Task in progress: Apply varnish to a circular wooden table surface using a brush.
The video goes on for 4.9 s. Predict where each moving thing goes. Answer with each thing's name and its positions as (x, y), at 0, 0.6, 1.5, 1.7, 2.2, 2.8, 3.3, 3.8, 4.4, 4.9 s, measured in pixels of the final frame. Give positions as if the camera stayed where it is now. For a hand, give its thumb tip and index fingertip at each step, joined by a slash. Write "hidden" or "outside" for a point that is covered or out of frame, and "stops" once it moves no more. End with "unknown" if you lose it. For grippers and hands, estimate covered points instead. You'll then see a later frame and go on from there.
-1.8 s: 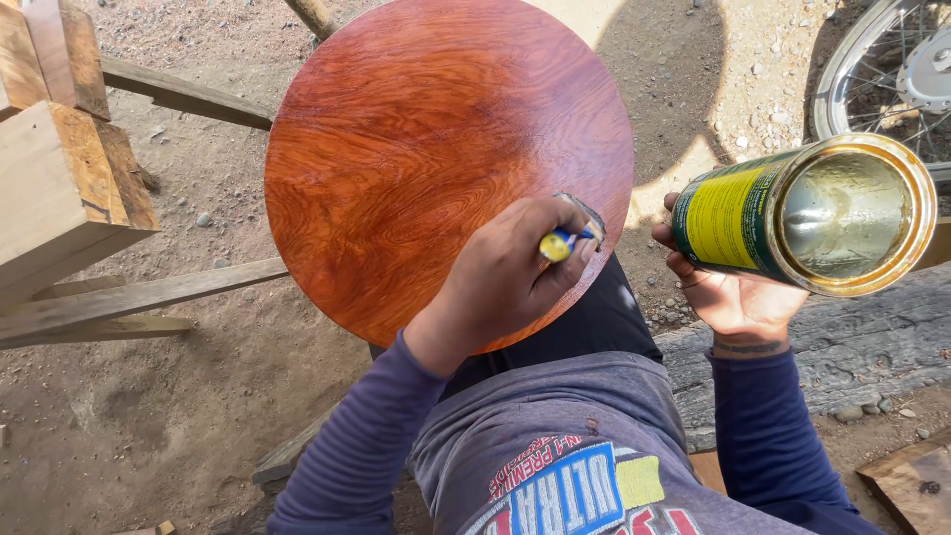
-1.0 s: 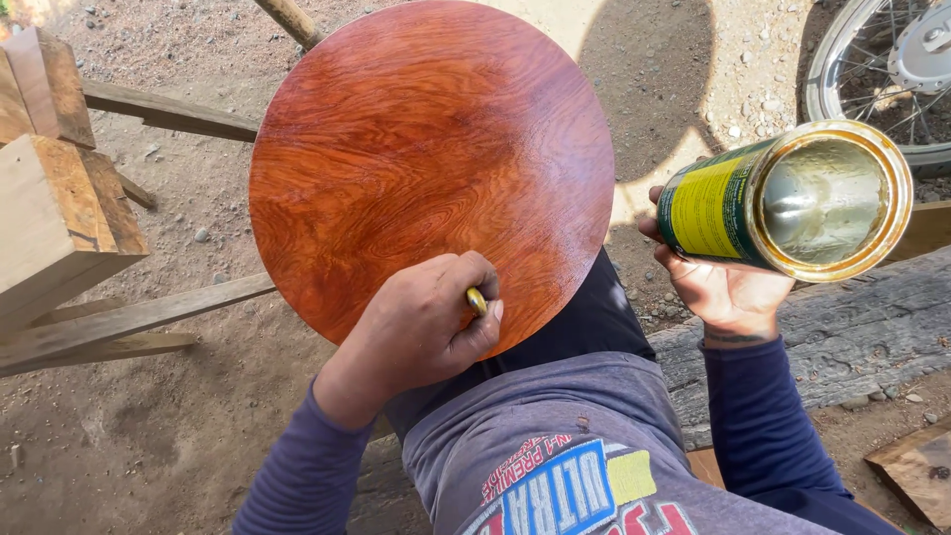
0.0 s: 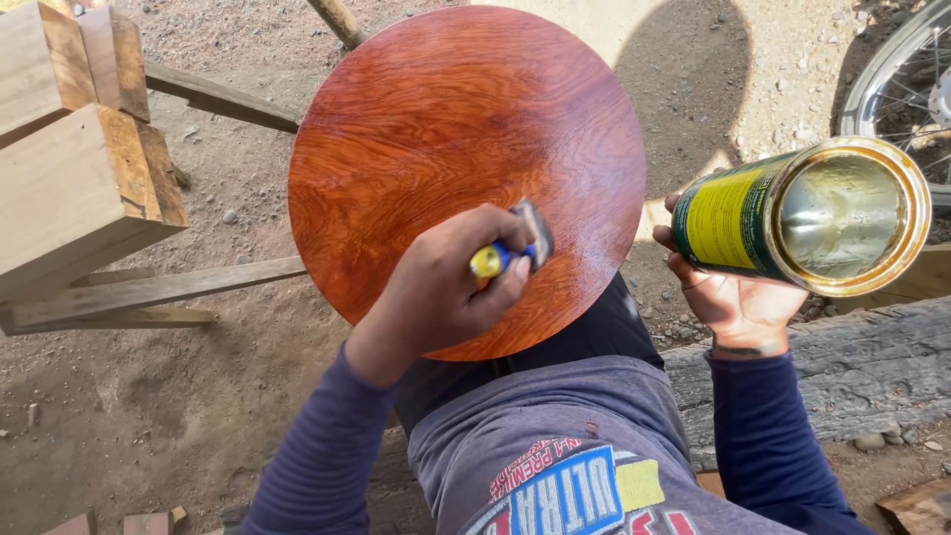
blue and yellow paintbrush: (511, 250) (604, 229) (533, 242) (486, 236) (500, 268) (589, 262) (464, 295) (575, 376) (633, 352) (669, 371)
green and yellow varnish can: (802, 220) (811, 238) (810, 237) (803, 234) (806, 237) (801, 234) (785, 233) (679, 293) (630, 305) (633, 299)
left hand: (521, 273)/(516, 252) (618, 244)/(612, 223) (539, 257)/(532, 237) (508, 254)/(497, 237) (504, 284)/(500, 263) (597, 283)/(595, 260) (475, 306)/(467, 288) (498, 485)/(455, 437) (670, 403)/(651, 348) (713, 415)/(701, 360)
right hand: (817, 222)/(721, 194) (823, 237)/(725, 210) (824, 235)/(725, 202) (820, 234)/(725, 200) (820, 237)/(724, 215) (816, 233)/(712, 211) (799, 231)/(707, 213) (718, 248)/(655, 241) (701, 262)/(616, 259) (710, 261)/(623, 260)

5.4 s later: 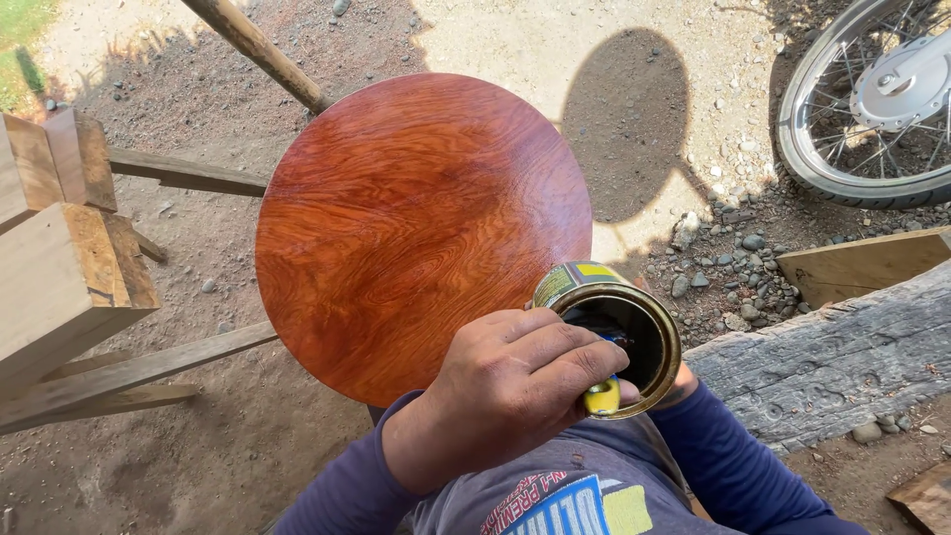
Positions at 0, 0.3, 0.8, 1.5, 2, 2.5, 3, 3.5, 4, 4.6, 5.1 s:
blue and yellow paintbrush: (606, 379) (605, 387) (592, 384) (606, 389) (585, 376) (436, 235) (502, 201) (553, 196) (484, 214) (564, 190) (549, 228)
green and yellow varnish can: (606, 336) (606, 343) (602, 348) (600, 345) (601, 330) (674, 283) (737, 267) (730, 267) (720, 266) (740, 265) (739, 260)
left hand: (633, 401)/(619, 363) (632, 411)/(615, 378) (624, 403)/(604, 370) (618, 403)/(612, 372) (600, 445)/(589, 393) (334, 222)/(355, 221) (476, 182)/(469, 183) (548, 173)/(534, 179) (485, 188)/(472, 181) (593, 179)/(562, 172) (579, 222)/(551, 213)
right hand: (646, 282)/(580, 291) (637, 285)/(574, 297) (630, 289)/(567, 304) (635, 287)/(571, 304) (647, 288)/(587, 285) (665, 262)/(614, 254) (755, 249)/(679, 226) (744, 244)/(672, 227) (734, 241)/(660, 231) (760, 257)/(686, 228) (762, 252)/(678, 223)

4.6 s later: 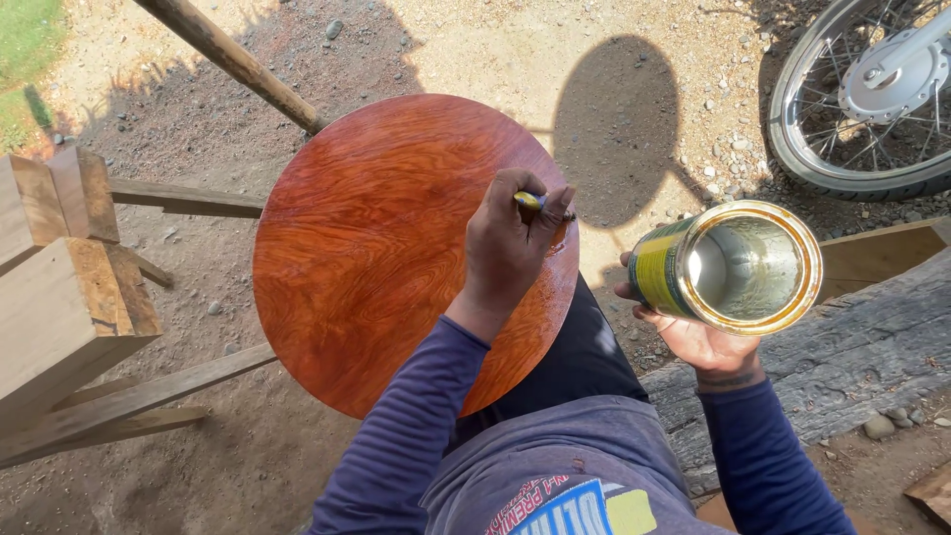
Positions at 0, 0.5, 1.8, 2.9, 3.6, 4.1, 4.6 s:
blue and yellow paintbrush: (541, 207) (528, 245) (544, 245) (518, 245) (525, 266) (536, 270) (527, 260)
left hand: (568, 195)/(538, 189) (557, 238)/(529, 231) (570, 246)/(550, 236) (528, 227)/(511, 222) (530, 256)/(515, 250) (545, 262)/(532, 256) (536, 247)/(521, 244)

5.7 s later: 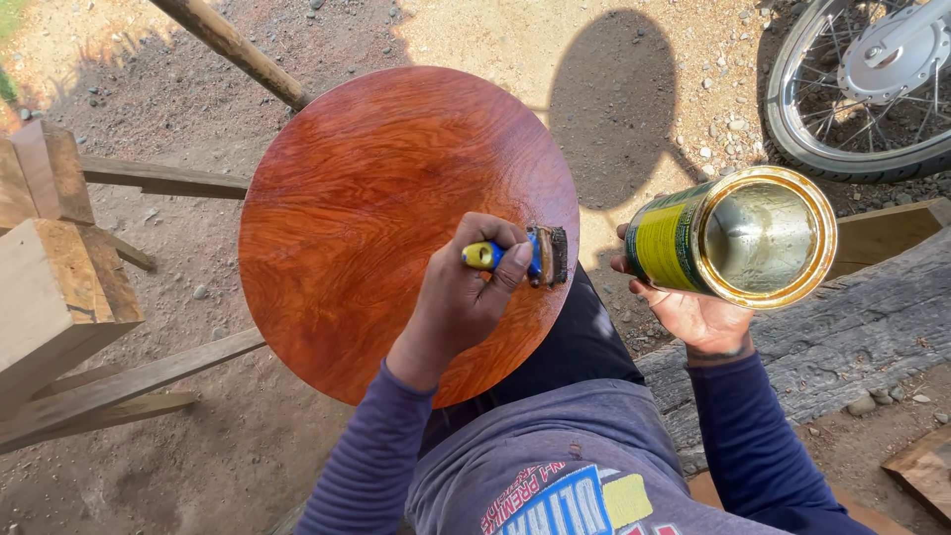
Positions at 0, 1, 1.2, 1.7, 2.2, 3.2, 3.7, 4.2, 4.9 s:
blue and yellow paintbrush: (519, 256) (541, 251) (541, 255) (469, 327) (506, 330) (381, 328) (507, 191) (537, 192) (545, 202)
left hand: (523, 250)/(508, 246) (559, 249)/(537, 240) (571, 256)/(545, 242) (505, 323)/(481, 322) (533, 347)/(509, 335) (387, 307)/(377, 311) (521, 186)/(503, 181) (549, 192)/(535, 181) (552, 204)/(540, 194)
right hand: (738, 231)/(659, 206) (746, 231)/(668, 205) (752, 238)/(667, 215) (752, 240)/(667, 215) (750, 232)/(663, 214) (752, 230)/(662, 209) (743, 238)/(662, 212) (747, 240)/(669, 224) (753, 237)/(672, 218)

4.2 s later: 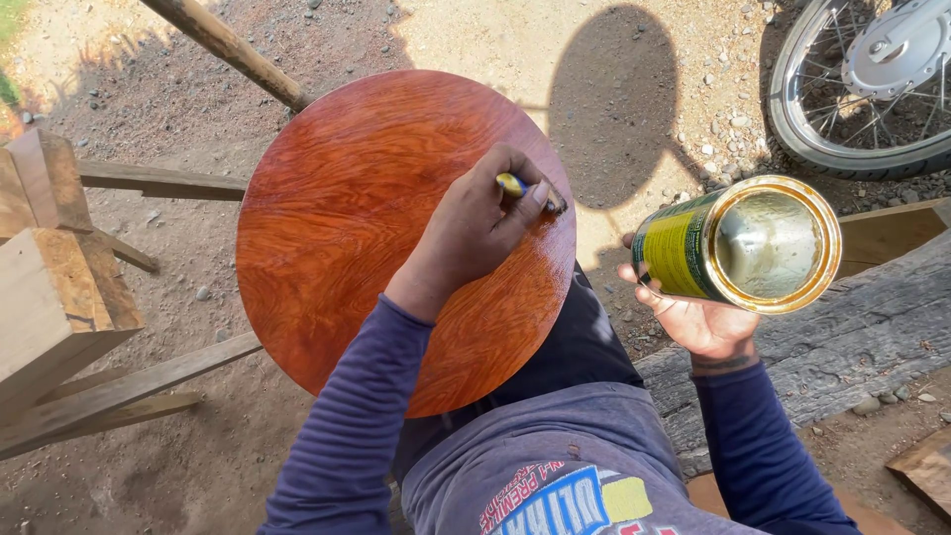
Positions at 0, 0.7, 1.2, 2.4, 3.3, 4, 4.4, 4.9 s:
blue and yellow paintbrush: (529, 193) (536, 203) (497, 232) (455, 277) (407, 305) (350, 303) (383, 258) (389, 225)
green and yellow varnish can: (737, 245) (738, 243) (734, 242) (723, 232) (720, 234) (717, 242) (693, 235) (686, 251)
left hand: (541, 193)/(528, 182) (543, 205)/(532, 196) (506, 240)/(492, 228) (462, 285)/(450, 272) (416, 307)/(410, 298) (345, 296)/(338, 291) (385, 255)/(373, 252) (423, 225)/(397, 230)
right hand: (742, 242)/(664, 224) (748, 239)/(667, 219) (741, 238)/(663, 219) (731, 227)/(650, 210) (733, 226)/(644, 219) (726, 231)/(646, 232) (704, 224)/(620, 226) (699, 241)/(618, 232)

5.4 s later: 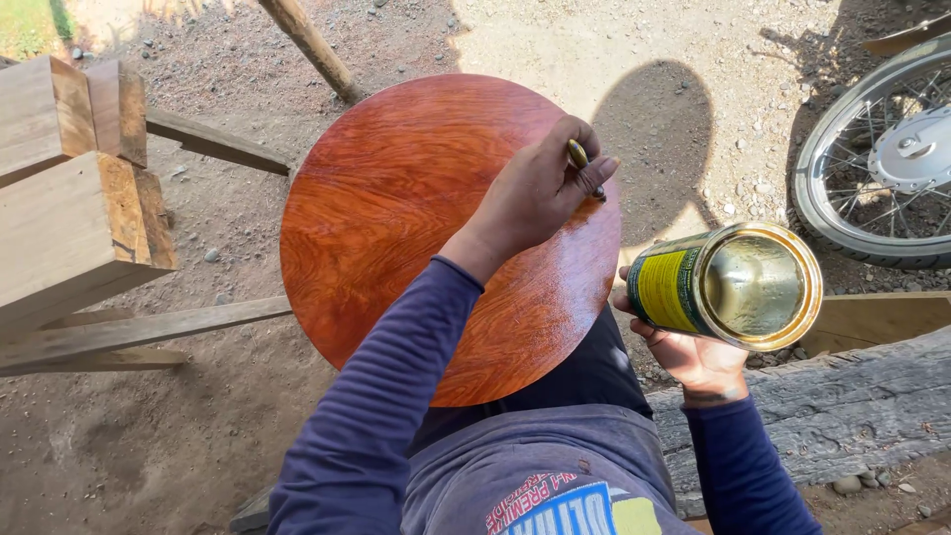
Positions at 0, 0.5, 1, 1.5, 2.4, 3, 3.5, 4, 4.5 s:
blue and yellow paintbrush: (584, 166) (573, 180) (637, 127) (608, 146) (595, 390) (600, 368) (601, 365) (593, 371) (617, 398)
green and yellow varnish can: (725, 287) (733, 289) (736, 290) (723, 286) (607, 336) (598, 343) (600, 353) (592, 362) (597, 364)
left hand: (614, 163)/(589, 155) (600, 193)/(567, 178) (673, 126)/(633, 117) (638, 152)/(600, 140) (603, 495)/(574, 454) (634, 390)/(624, 339) (618, 382)/(607, 340) (614, 383)/(601, 347) (626, 405)/(631, 373)
right hand: (737, 273)/(656, 257) (743, 279)/(668, 258) (749, 279)/(670, 258) (742, 274)/(663, 252) (668, 290)/(609, 285) (653, 301)/(588, 300) (654, 331)/(592, 315) (627, 316)/(575, 318) (622, 316)/(571, 318)

